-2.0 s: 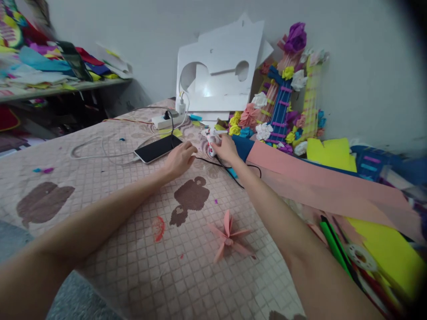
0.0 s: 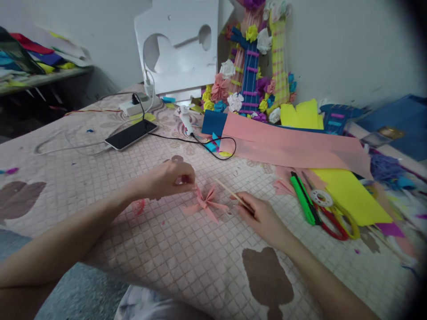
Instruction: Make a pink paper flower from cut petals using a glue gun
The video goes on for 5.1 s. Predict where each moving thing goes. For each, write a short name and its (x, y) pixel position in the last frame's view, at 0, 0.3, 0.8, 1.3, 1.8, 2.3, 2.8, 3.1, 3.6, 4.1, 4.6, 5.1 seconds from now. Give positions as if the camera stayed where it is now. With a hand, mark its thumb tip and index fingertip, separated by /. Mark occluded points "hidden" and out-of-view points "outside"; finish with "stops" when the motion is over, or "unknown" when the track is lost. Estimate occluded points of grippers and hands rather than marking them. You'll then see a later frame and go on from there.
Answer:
pink paper flower: (205, 204) (207, 202) (206, 197) (207, 198) (207, 195) (206, 194) (202, 190) (204, 191) (204, 191) (206, 189) stops
thin wooden stick: (233, 194) (232, 198) (237, 192) (224, 192) (230, 190) (230, 189) (223, 192) (209, 187) (206, 195) (210, 201) (209, 204) (207, 206)
left hand: (193, 188)/(192, 188) (195, 202)/(193, 203) (193, 188)/(191, 189) (196, 194)/(195, 193) (196, 181)/(195, 180) (193, 188)/(192, 192) (197, 189)/(195, 191) (197, 196)/(197, 193) (193, 194)/(194, 193) (201, 209)/(209, 205) (200, 202)/(208, 204) (205, 203)/(207, 206)
right hand: (237, 207)/(232, 204) (234, 212)/(232, 213) (241, 202)/(238, 208) (228, 202)/(222, 201) (233, 201)/(232, 208) (236, 198)/(233, 202) (232, 202)/(227, 203) (214, 203)/(214, 196) (217, 202)/(208, 199) (214, 203)/(206, 198) (213, 207)/(208, 202) (214, 207)/(211, 204)

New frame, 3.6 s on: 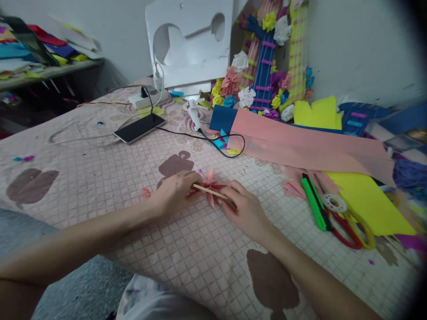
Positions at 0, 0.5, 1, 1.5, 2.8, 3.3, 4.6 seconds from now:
thin wooden stick: (213, 192) (216, 198) (215, 201) (213, 203) stops
left hand: (199, 190)/(201, 190) (207, 206)/(216, 202) (206, 199)/(214, 202) (211, 200)/(213, 203) (205, 200)/(208, 201) (206, 202)/(210, 202) (206, 203)/(211, 204)
right hand: (223, 200)/(214, 196) (220, 201)/(212, 195) (219, 205)/(214, 199) (220, 204)/(217, 202) (216, 206)/(214, 204) (216, 207)/(209, 201) (219, 207)/(213, 207)

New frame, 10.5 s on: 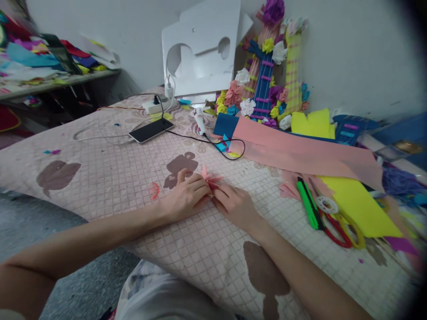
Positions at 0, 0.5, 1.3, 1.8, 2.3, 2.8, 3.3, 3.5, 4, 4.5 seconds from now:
right hand: (215, 197)/(215, 197) (216, 198)/(211, 195) (215, 199)/(212, 198) (215, 199)/(214, 199) (213, 201)/(212, 199) (212, 202)/(210, 200) (212, 203)/(210, 202) (211, 202)/(211, 201) (211, 202)/(209, 203) (211, 204)/(210, 204)

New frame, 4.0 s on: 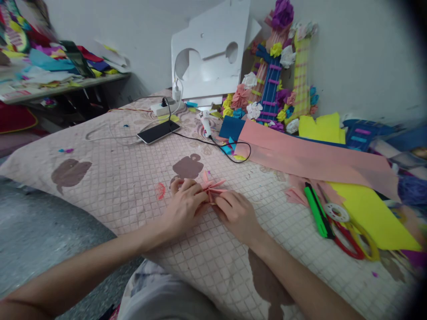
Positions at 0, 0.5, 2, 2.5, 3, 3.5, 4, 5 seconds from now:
thin wooden stick: (213, 204) hidden hidden hidden hidden hidden (213, 203) (231, 201)
right hand: (216, 204)/(214, 205) (216, 206)/(214, 207) (217, 206)/(211, 203) (217, 205)/(212, 203) (217, 205)/(211, 203) (217, 205)/(213, 204) (216, 207)/(215, 208) (209, 215)/(211, 219)

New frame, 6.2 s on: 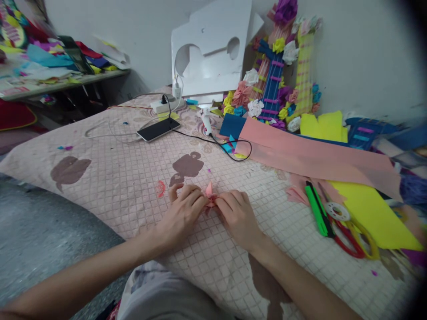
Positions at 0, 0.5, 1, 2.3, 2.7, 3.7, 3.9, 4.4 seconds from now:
thin wooden stick: hidden hidden hidden hidden hidden hidden (220, 207) (235, 209)
right hand: (217, 206)/(214, 206) (217, 207)/(215, 206) (216, 215)/(216, 220) (218, 208)/(214, 206) (217, 207)/(214, 208) (218, 207)/(216, 207) (223, 207)/(221, 207) (256, 213)/(252, 212)

